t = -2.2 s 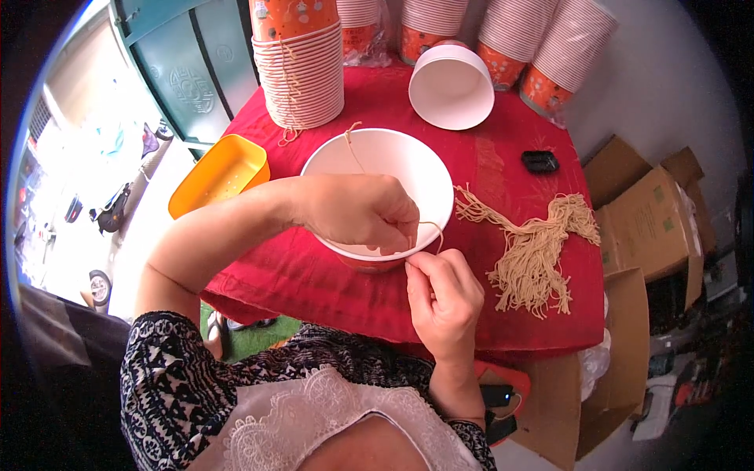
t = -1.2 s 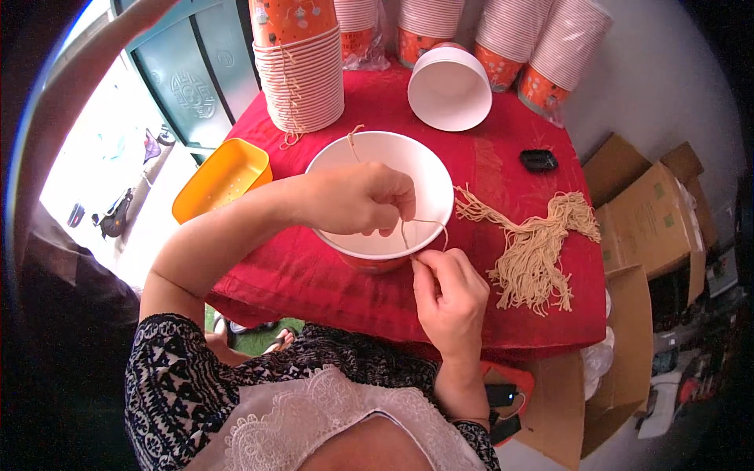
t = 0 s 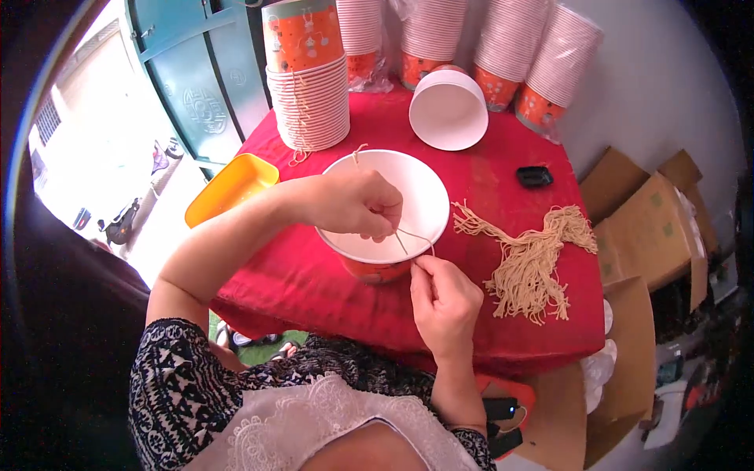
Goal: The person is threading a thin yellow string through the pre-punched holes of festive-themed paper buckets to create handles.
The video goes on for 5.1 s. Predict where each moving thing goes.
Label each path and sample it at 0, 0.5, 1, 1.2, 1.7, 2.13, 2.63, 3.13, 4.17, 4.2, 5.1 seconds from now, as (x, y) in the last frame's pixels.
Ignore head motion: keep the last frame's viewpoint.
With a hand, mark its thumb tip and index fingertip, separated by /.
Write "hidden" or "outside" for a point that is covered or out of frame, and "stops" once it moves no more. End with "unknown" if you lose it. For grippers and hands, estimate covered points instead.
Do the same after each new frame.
thin yellow string: (419, 238) (424, 240) (427, 243) (426, 237) (425, 240) (440, 225) (425, 224) (430, 220) (430, 216) (431, 216) (430, 209)
left hand: (385, 233)/(380, 233) (398, 243)/(391, 244) (410, 241)/(406, 251) (408, 227)/(409, 234) (410, 241)/(408, 250) (415, 246)/(411, 250) (416, 249)/(407, 250) (414, 244)/(410, 246) (412, 253)/(408, 245) (411, 250)/(408, 242) (413, 239)/(404, 225)
right hand: (418, 265)/(422, 261) (416, 268)/(418, 265) (412, 263)/(416, 260) (410, 266)/(415, 260) (411, 265)/(415, 258) (461, 235)/(456, 215) (431, 221)/(431, 208) (425, 246)/(432, 237) (431, 239)/(432, 232) (431, 238)/(432, 232) (425, 231)/(427, 223)

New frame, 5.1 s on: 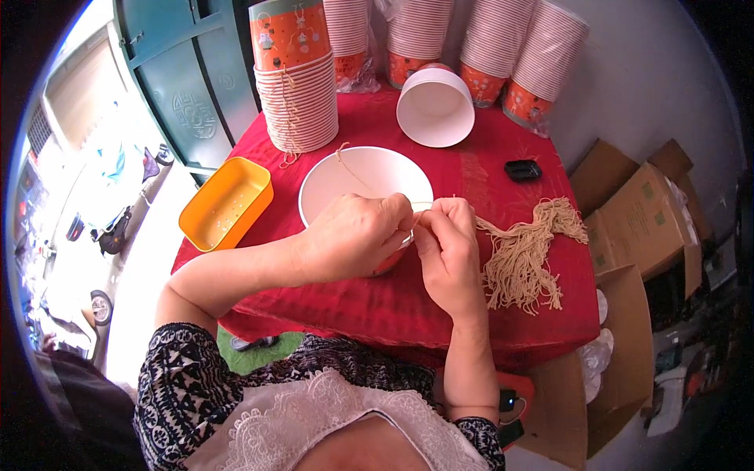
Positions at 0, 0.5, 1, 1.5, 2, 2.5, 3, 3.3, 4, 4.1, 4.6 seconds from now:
thin yellow string: (421, 205) (419, 207) (422, 210) (429, 214) (422, 215) (421, 220) (410, 219) (420, 215) stops
left hand: (404, 235)/(395, 222) (399, 235)/(396, 227) (396, 238)/(397, 230) (393, 230)/(402, 220) (405, 227)/(400, 225) (407, 229)/(410, 226) (407, 232)/(406, 235) stops
right hand: (416, 227)/(418, 219) (417, 226)/(420, 227) (424, 230)/(428, 225) (446, 238)/(448, 239) (433, 235)/(435, 231) (429, 229)/(432, 223) (417, 215)/(419, 207) (426, 214)/(428, 204) (419, 236)/(424, 232) (415, 240)/(420, 236) (421, 233)/(424, 227)

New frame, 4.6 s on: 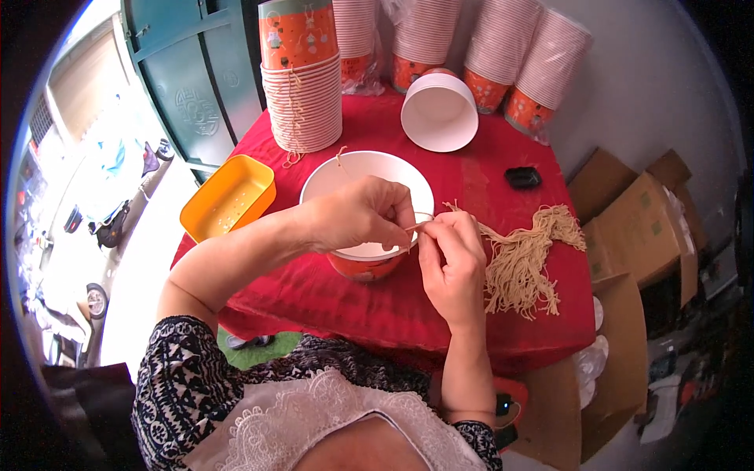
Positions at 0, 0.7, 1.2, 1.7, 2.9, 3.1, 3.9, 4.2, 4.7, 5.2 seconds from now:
thin yellow string: (422, 215) (420, 214) (421, 211) (417, 224) (397, 237) (398, 240) (400, 244) (402, 242) (393, 246) (395, 245)
left hand: (405, 246)/(405, 236) (402, 237)/(394, 227) (409, 242)/(399, 228) (401, 234)/(398, 230) (387, 219)/(380, 218) (388, 226)/(384, 220) (381, 251)/(386, 242) (381, 259)/(390, 247) (388, 251)/(395, 240) (385, 248)/(390, 240)
right hand: (424, 236)/(426, 231) (423, 234)/(423, 224) (416, 233)/(417, 227) (411, 247)/(418, 244) (414, 261)/(415, 264) (416, 261)/(419, 260) (413, 242)/(416, 241) (409, 243)/(416, 243) (398, 252)/(402, 247) (401, 252)/(400, 253)

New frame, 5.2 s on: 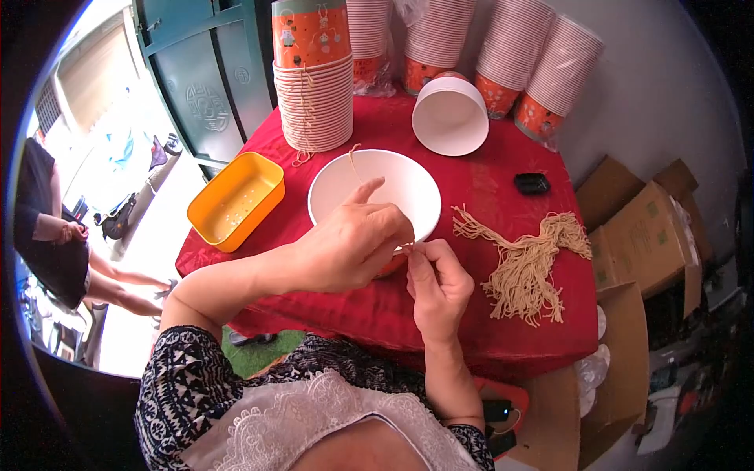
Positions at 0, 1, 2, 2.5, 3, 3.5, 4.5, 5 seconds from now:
orange Halloween paper bucket: (375, 207) (376, 205) (391, 207) (360, 196) (235, 112) (217, 31) outside (315, 5)
thin yellow string: (404, 247) (416, 230) hidden hidden (283, 205) (232, 75) hidden hidden
left hand: (394, 250)/(400, 242) (389, 256)/(381, 257) (284, 240)/(275, 215) (293, 261)/(329, 203) (211, 168)/(205, 142) (201, 27)/(192, 33) outside outside
right hand: (411, 254)/(409, 255) (441, 241)/(444, 244) (404, 256)/(404, 247) (395, 281)/(393, 270) (425, 282)/(417, 260) (447, 288)/(437, 288) (443, 290)/(436, 292) (441, 290)/(435, 294)

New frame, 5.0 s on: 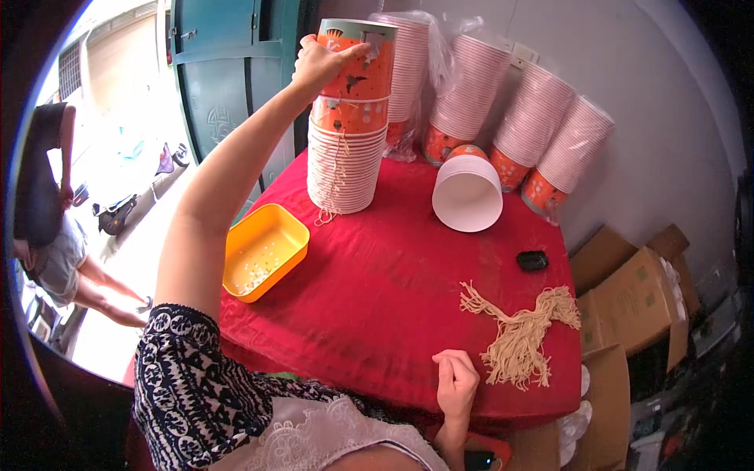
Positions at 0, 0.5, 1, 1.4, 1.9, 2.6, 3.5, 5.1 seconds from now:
orange Halloween paper bucket: (356, 61) (355, 77) (355, 83) (354, 88) stops
orange Halloween paper bucket: (468, 194) (468, 194) (468, 194) (468, 194) (468, 194) (468, 194) (468, 196) (405, 248)
left hand: (364, 50)/(313, 40) (370, 69)/(312, 59) (370, 76)/(314, 65) (366, 81)/(314, 68) (363, 85)/(312, 70) (389, 154)/(365, 116) (402, 287)/(404, 277) (387, 246)/(357, 200)
right hand: (446, 358)/(439, 359) (444, 358)/(439, 358) (443, 358)/(438, 358) (443, 357)/(438, 357) (441, 358)/(437, 357) (451, 354)/(447, 351) (495, 188)/(496, 180) (484, 250)/(475, 259)

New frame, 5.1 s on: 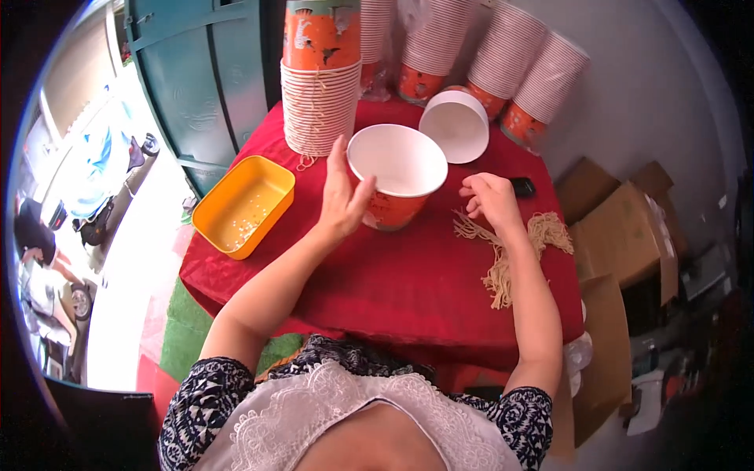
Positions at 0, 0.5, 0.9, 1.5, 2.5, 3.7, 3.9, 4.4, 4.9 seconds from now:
orange Halloween paper bucket: (396, 174) (401, 175) (401, 175) (401, 175) (401, 175) (401, 175) (401, 175) (401, 175) (375, 206)
thin yellow string: hidden hidden hidden (468, 227) (474, 268) (467, 268) (465, 268) (463, 266) (463, 262)
left hand: (376, 179)/(340, 138) (359, 173)/(335, 139) (354, 175)/(338, 144) (365, 170)/(355, 164) (408, 235)/(391, 252) (360, 213)/(368, 211) (374, 211)/(380, 214) (386, 224)/(392, 226) (395, 238)/(388, 240)
right hand: (473, 176)/(464, 186) (485, 223)/(483, 221) (473, 223)/(469, 222) (455, 223)/(456, 225) (410, 261)/(413, 262) (411, 260)/(413, 272) (408, 259)/(410, 270) (407, 255)/(410, 265) (405, 246)/(408, 256)

